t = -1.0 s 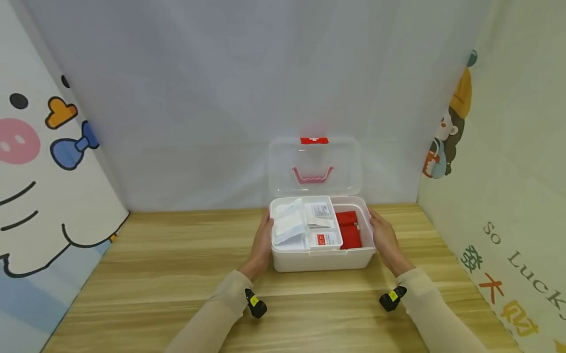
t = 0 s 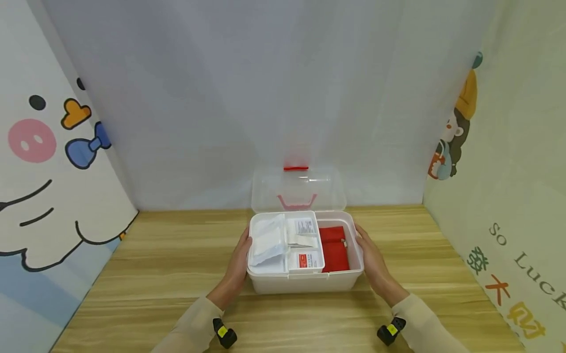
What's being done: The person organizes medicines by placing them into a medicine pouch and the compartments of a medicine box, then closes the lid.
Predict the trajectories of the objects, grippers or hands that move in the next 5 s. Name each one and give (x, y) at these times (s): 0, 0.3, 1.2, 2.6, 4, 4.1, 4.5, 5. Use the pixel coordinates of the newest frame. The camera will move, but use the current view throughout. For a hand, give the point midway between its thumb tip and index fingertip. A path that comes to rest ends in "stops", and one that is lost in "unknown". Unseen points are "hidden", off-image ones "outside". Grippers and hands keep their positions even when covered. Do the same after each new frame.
white medicine box with clear hinged lid and red handle: (304, 248) (303, 257) (301, 266) (303, 266) (299, 255) stops
left hand: (249, 227) (245, 234) (241, 242) (247, 212) (243, 189) (242, 187) (237, 182) (238, 184)
right hand: (349, 225) (348, 232) (347, 241) (333, 216) (337, 187) (336, 187) (340, 184) unknown

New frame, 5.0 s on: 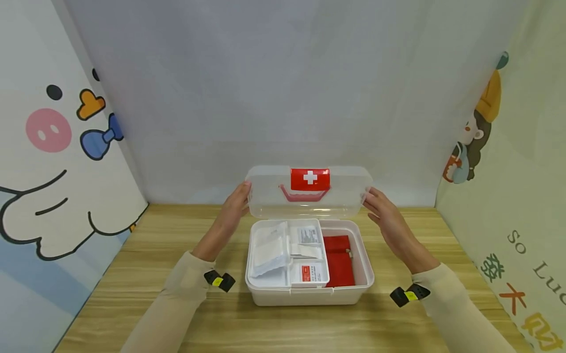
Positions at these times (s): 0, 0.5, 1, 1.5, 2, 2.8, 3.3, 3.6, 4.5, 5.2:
left hand: (249, 181) (252, 186) (251, 191) (253, 195) (255, 201) (251, 224) (253, 240) (252, 245) (254, 254) (255, 256)

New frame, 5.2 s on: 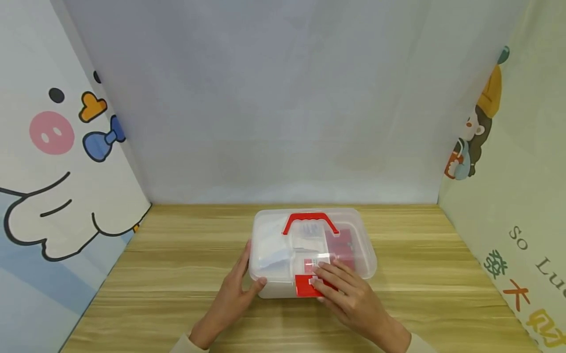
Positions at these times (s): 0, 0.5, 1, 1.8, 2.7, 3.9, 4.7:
right hand: (310, 282) (307, 283) (302, 265) (304, 266) (304, 269) (305, 268) (300, 270)

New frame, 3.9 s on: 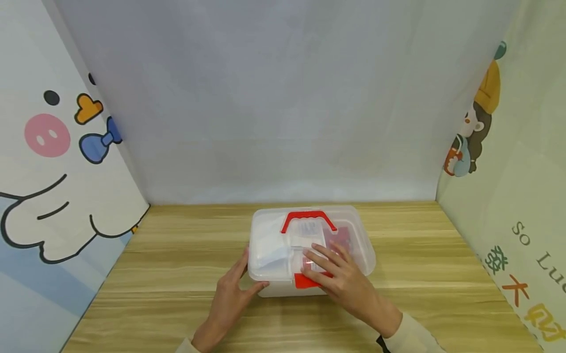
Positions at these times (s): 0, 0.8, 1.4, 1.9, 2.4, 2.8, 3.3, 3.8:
right hand: (303, 267) (298, 269) (298, 262) (299, 262) (298, 261) (298, 259) (327, 250) (351, 244)

